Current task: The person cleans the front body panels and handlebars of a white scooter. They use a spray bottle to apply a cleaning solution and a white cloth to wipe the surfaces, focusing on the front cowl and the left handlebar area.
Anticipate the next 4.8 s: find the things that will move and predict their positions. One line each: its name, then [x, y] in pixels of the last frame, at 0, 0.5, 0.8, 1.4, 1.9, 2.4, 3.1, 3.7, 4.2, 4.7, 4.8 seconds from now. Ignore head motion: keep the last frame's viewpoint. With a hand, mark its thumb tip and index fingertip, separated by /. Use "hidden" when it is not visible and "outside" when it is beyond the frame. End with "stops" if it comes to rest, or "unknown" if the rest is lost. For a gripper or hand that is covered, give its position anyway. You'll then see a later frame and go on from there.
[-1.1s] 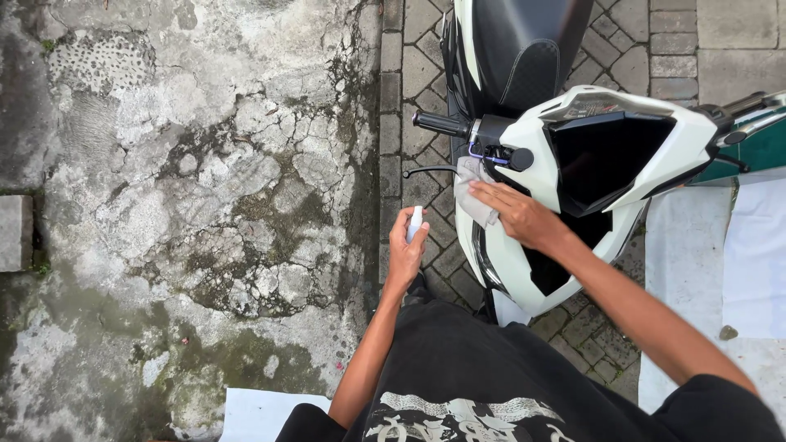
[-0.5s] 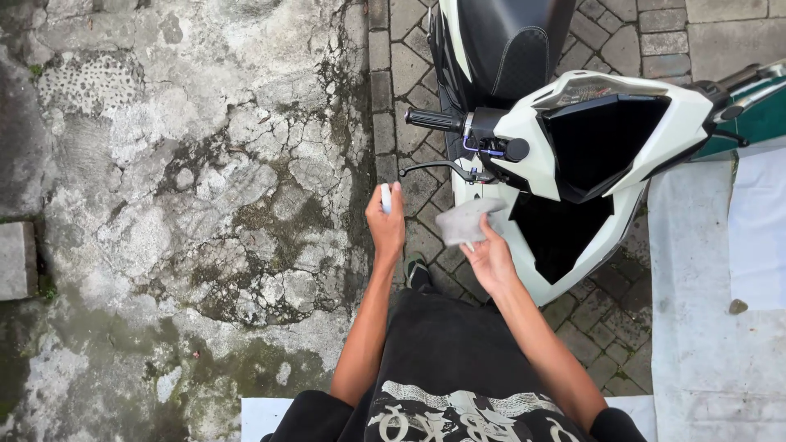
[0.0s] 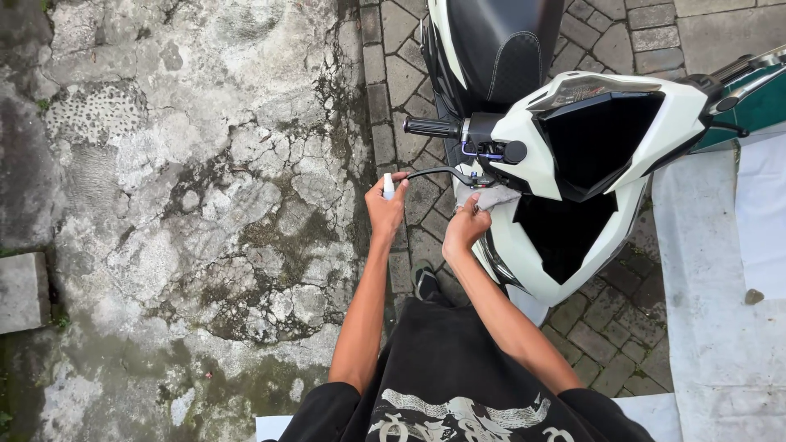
small white spray bottle: [388, 187] [382, 190] [385, 192] [382, 192] [377, 200] [386, 191] [388, 198] [388, 204] [391, 204] [399, 205] [401, 205]
white cleaning cloth: [485, 195] [484, 213] [480, 183] [433, 177] [417, 204] [407, 177] [421, 179] [428, 182] [458, 174] [416, 170] [422, 171]
left hand: [407, 184]/[406, 178] [403, 188]/[403, 179] [403, 185]/[403, 177] [395, 202]/[389, 174] [394, 209]/[389, 182] [391, 204]/[404, 174] [394, 212]/[399, 178] [396, 215]/[399, 177] [397, 217]/[400, 178] stops
right hand: [478, 190]/[464, 204] [478, 220]/[458, 239] [481, 199]/[468, 175] [433, 193]/[413, 167] [421, 225]/[400, 200] [425, 171]/[413, 172] [425, 177]/[422, 170] [450, 178]/[450, 173] [456, 188]/[459, 173] [415, 176]/[414, 167] [422, 180]/[421, 171]

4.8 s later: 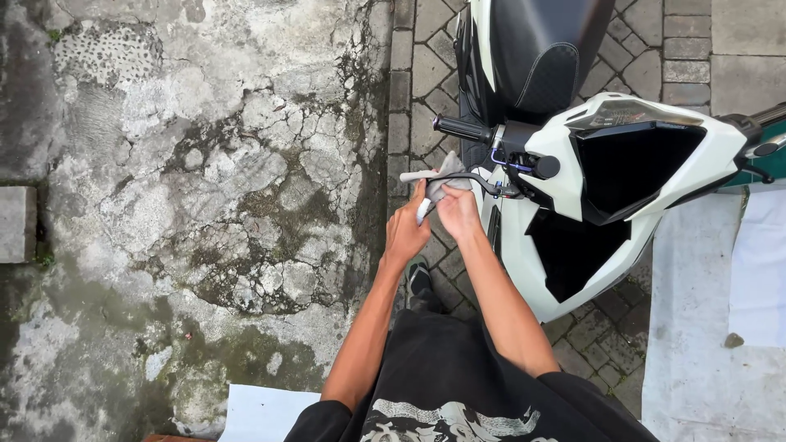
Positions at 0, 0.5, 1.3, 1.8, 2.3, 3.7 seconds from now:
white cleaning cloth: [445, 177] [472, 185] [449, 180] [464, 183] [488, 208] [433, 187]
right hand: [443, 186]/[443, 176] [479, 191]/[484, 173] [445, 188]/[451, 174] [465, 191]/[473, 177] [494, 222]/[498, 215] [433, 211]/[427, 201]

